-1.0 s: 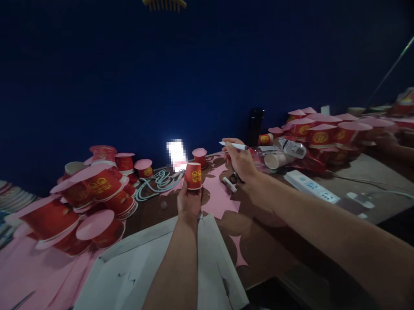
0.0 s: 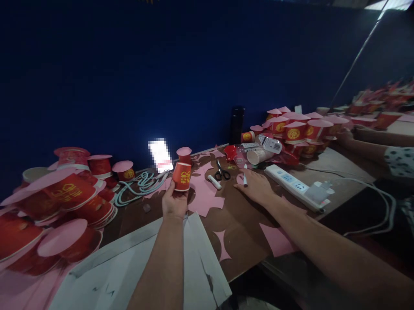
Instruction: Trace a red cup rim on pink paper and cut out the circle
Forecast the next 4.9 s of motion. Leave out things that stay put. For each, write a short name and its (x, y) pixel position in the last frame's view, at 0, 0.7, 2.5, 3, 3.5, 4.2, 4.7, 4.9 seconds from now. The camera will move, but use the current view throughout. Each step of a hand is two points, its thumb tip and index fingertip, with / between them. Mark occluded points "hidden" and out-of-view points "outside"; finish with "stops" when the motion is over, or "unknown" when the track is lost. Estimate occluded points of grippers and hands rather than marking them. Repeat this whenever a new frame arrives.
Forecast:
red paper cup with gold print: (182, 177) (182, 177) (175, 177) (176, 178) (173, 181) stops
white pen: (245, 177) (245, 178) (206, 174) (205, 174) (207, 173) (204, 175) (193, 234) (190, 240)
stack of pink paper circles: (242, 179) (241, 180) (195, 183) (193, 182) (195, 180) (195, 187) (218, 266) (248, 276)
left hand: (173, 181)/(174, 179) (173, 181)/(174, 178) (176, 181)/(178, 184) (174, 181)/(177, 188) (167, 183)/(169, 189) (168, 184)/(171, 191) stops
right hand: (236, 184)/(240, 171) (242, 180)/(240, 173) (199, 177)/(200, 170) (201, 180)/(200, 169) (202, 178)/(201, 168) (197, 182)/(197, 170) (208, 241)/(188, 243) (203, 243)/(187, 254)

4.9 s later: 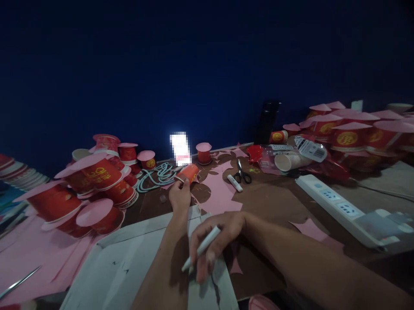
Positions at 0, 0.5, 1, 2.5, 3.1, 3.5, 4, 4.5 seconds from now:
red paper cup with gold print: (189, 175) (188, 174) (184, 173) (231, 167) (231, 170) (223, 182) (240, 164) (252, 159)
white pen: (202, 248) (239, 165) (241, 166) hidden hidden hidden hidden hidden
pink paper sheet with circular cutouts: (219, 193) (219, 193) (219, 193) (217, 192) (220, 191) (205, 181) (204, 173) (226, 193)
left hand: (187, 179)/(189, 186) (186, 179)/(188, 186) (184, 180)/(186, 185) (224, 212)/(221, 199) (218, 206)/(220, 206) (197, 186)/(197, 184) (191, 186)/(191, 180) (233, 208)/(229, 201)
right hand: (216, 258)/(197, 261) (232, 166)/(229, 158) (239, 170)/(244, 156) (224, 172)/(230, 166) (231, 176)/(227, 170) (230, 186)/(220, 185) (236, 167)/(234, 163) (251, 158)/(247, 156)

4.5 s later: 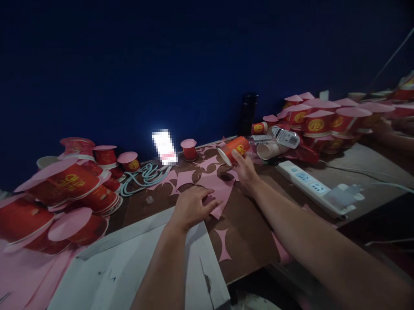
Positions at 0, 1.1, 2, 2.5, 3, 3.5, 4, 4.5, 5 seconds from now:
red paper cup with gold print: (234, 151) (213, 175) (212, 178) (211, 178) (212, 179) (215, 178) (214, 182) stops
pink paper sheet with circular cutouts: (212, 186) (212, 197) stops
left hand: (219, 199)/(215, 194) (190, 185)/(190, 180) (190, 186)/(191, 179) (190, 186)/(191, 179) (191, 178)/(192, 170) (217, 174)/(217, 169) (218, 174)/(218, 169) (216, 177)/(216, 169) (216, 178)/(217, 169)
right hand: (233, 150)/(230, 149) (212, 188)/(210, 167) (213, 191)/(208, 168) (213, 192)/(207, 169) (213, 192)/(208, 169) (215, 191)/(209, 173) (231, 163)/(227, 160) (241, 157)/(239, 156) (236, 165)/(236, 161)

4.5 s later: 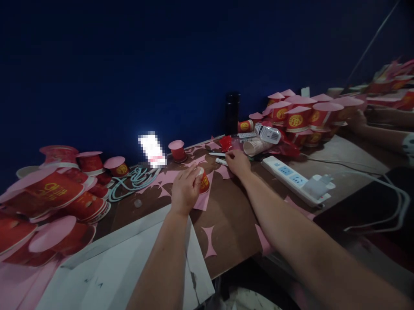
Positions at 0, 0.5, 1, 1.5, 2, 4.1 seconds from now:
white glue stick: (221, 161) (221, 161) (211, 158) (209, 156) (216, 149) (226, 161)
left hand: (201, 177)/(202, 168) (201, 177)/(202, 168) (201, 177)/(201, 167) (200, 177)/(201, 167) (195, 177)/(195, 164) (163, 185)/(168, 176)
right hand: (227, 156)/(226, 155) (223, 163)/(224, 159) (210, 159)/(208, 157) (212, 157)/(211, 156) (221, 148)/(214, 150) (216, 155)/(217, 154)

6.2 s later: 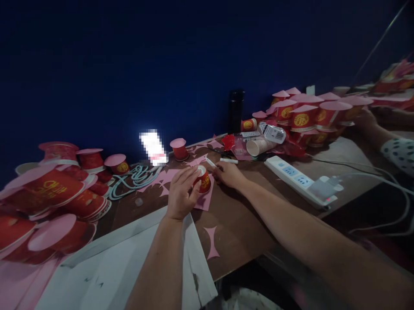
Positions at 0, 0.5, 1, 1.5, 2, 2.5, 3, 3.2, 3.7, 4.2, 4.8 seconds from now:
white pen: (211, 163) (210, 165) (211, 165) (210, 165) (211, 165) (214, 160) (221, 158) (221, 156) (222, 161) stops
left hand: (199, 183)/(203, 171) (200, 181)/(204, 171) (196, 182)/(204, 171) (187, 186)/(204, 172) (187, 185)/(204, 172) (192, 181)/(204, 172) (190, 181)/(204, 172) (189, 182)/(204, 173) (190, 183)/(207, 172) (202, 177)/(207, 176) (206, 175)/(205, 178)
right hand: (212, 167)/(213, 172) (211, 168)/(214, 175) (211, 168)/(215, 175) (211, 169)/(214, 175) (210, 169)/(215, 175) (217, 163)/(212, 161) (220, 160)/(220, 157) (220, 157)/(220, 156) (219, 160)/(221, 162) stops

